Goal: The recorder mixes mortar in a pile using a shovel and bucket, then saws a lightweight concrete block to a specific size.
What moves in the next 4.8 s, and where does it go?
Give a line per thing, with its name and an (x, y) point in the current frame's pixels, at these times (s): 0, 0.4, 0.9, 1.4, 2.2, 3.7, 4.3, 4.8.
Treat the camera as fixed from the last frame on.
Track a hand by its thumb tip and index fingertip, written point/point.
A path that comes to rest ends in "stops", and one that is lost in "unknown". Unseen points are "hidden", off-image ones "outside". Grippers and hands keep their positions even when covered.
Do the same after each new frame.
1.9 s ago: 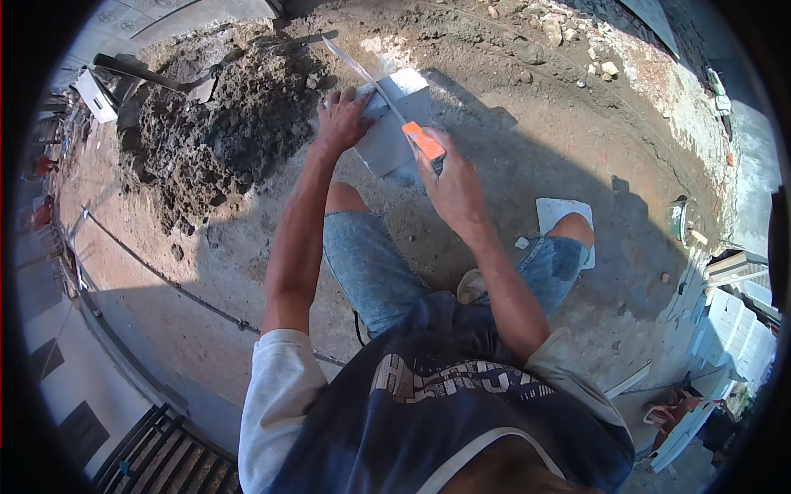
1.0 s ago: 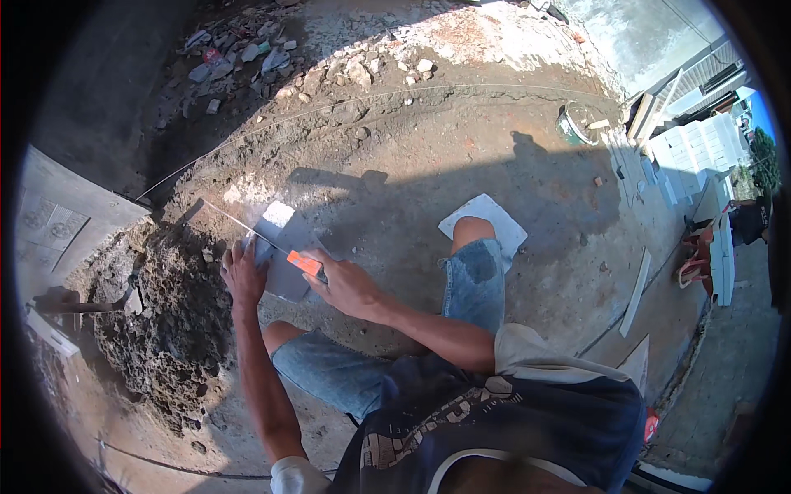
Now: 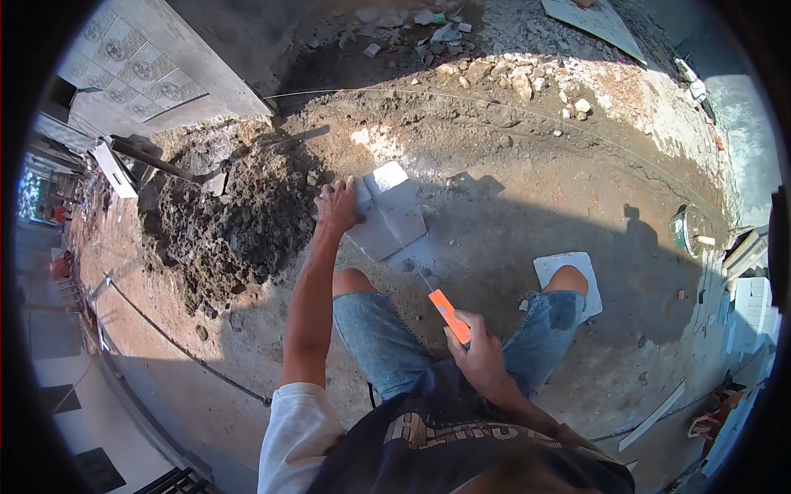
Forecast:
hand saw with orange handle: (420, 275) (409, 219) (409, 240) (424, 267) (408, 203) (388, 216) (399, 222) (413, 232)
left hand: (367, 221)/(356, 178) (381, 216)/(374, 172) (378, 217)/(370, 177) (371, 210)/(365, 172) (380, 202)/(378, 171) (379, 205)/(362, 176) (408, 199)/(379, 171) (421, 205)/(394, 177)
right hand: (448, 325)/(461, 306) (438, 273)/(451, 256) (442, 300)/(456, 282) (455, 320)/(468, 303) (434, 247)/(446, 232) (411, 254)/(421, 233) (426, 278)/(436, 255) (445, 287)/(456, 267)

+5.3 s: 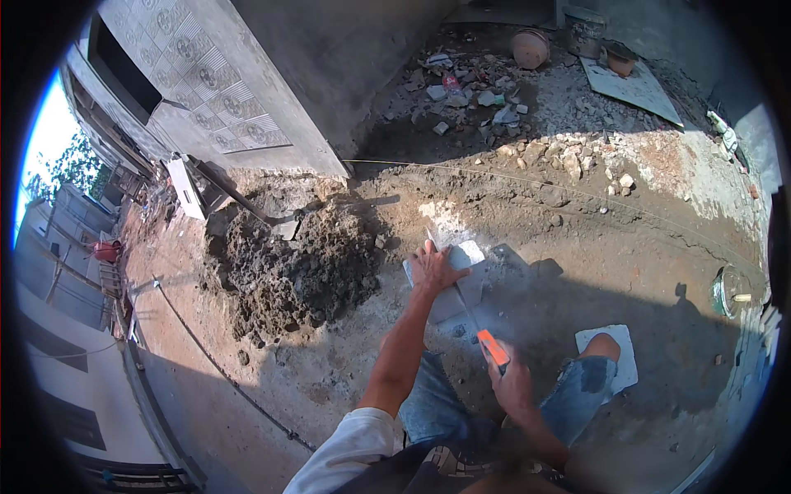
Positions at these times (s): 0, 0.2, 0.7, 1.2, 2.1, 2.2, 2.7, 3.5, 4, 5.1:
hand saw with orange handle: (468, 309) (490, 351) (477, 339) (480, 333) (462, 300) (489, 356) (489, 359) (475, 343) (494, 359) (472, 316)
left hand: (469, 272)/(450, 246) (472, 271)/(450, 245) (471, 276)/(447, 250) (472, 272)/(448, 248) (468, 284)/(445, 253) (465, 273)/(439, 245) (465, 266)/(441, 240) (458, 258)/(432, 233) (459, 265)/(433, 243) (471, 279)/(448, 250)
right hand: (494, 362)/(504, 347) (511, 398)/(523, 380) (496, 388)/(511, 368) (499, 383)/(511, 364) (480, 348)/(493, 336) (503, 408)/(515, 393) (514, 413)/(526, 396) (495, 390)/(507, 375) (509, 416)/(521, 399) (493, 368)/(503, 355)

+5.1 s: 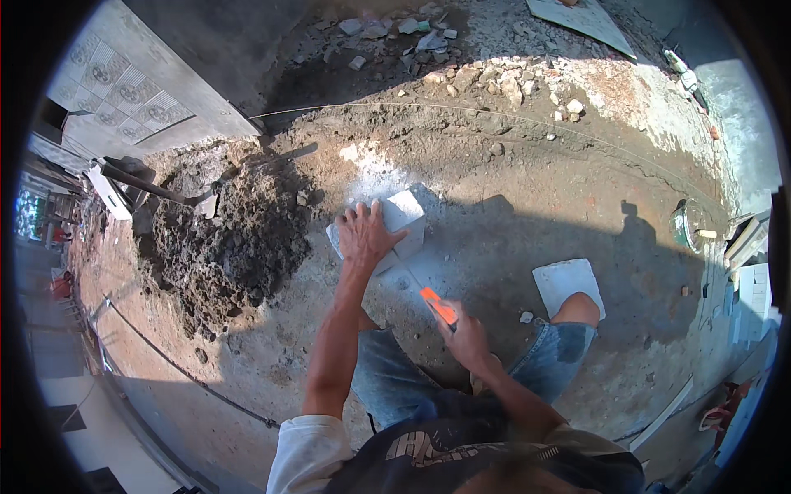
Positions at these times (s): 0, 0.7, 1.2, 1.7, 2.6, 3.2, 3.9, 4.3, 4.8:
hand saw with orange handle: (410, 273) (418, 303) (437, 322) (440, 319) (439, 316) (413, 267) (422, 295) (400, 266) (416, 279)
left hand: (403, 230)/(372, 200) (389, 226)/(359, 197) (390, 225)/(359, 196) (389, 220)/(357, 197) (382, 211)/(349, 186) (394, 212)/(360, 182) (381, 205)/(351, 179) (386, 210)/(355, 182) (383, 210)/(358, 187)
right hand: (444, 328)/(452, 312) (445, 350)/(453, 334) (464, 373)/(473, 355) (471, 370)/(478, 354) (468, 366)/(473, 350) (441, 317)/(446, 302) (452, 339)/(457, 325) (430, 310)/(434, 294) (447, 324)/(446, 309)

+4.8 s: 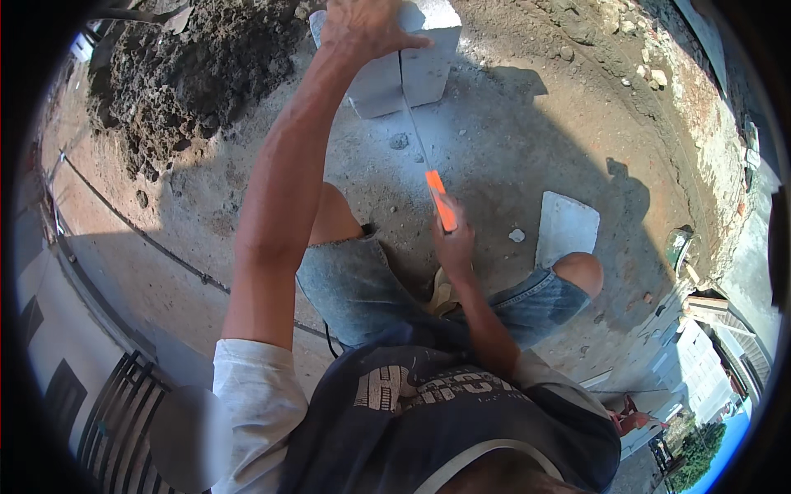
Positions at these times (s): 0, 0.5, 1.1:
hand saw with orange handle: (420, 143) (427, 180) (431, 147)
left hand: (423, 42)/(395, 2) (409, 25)/outside (430, 31)/outside
right hand: (438, 211)/(445, 193) (446, 248)/(450, 228) (449, 211)/(458, 195)

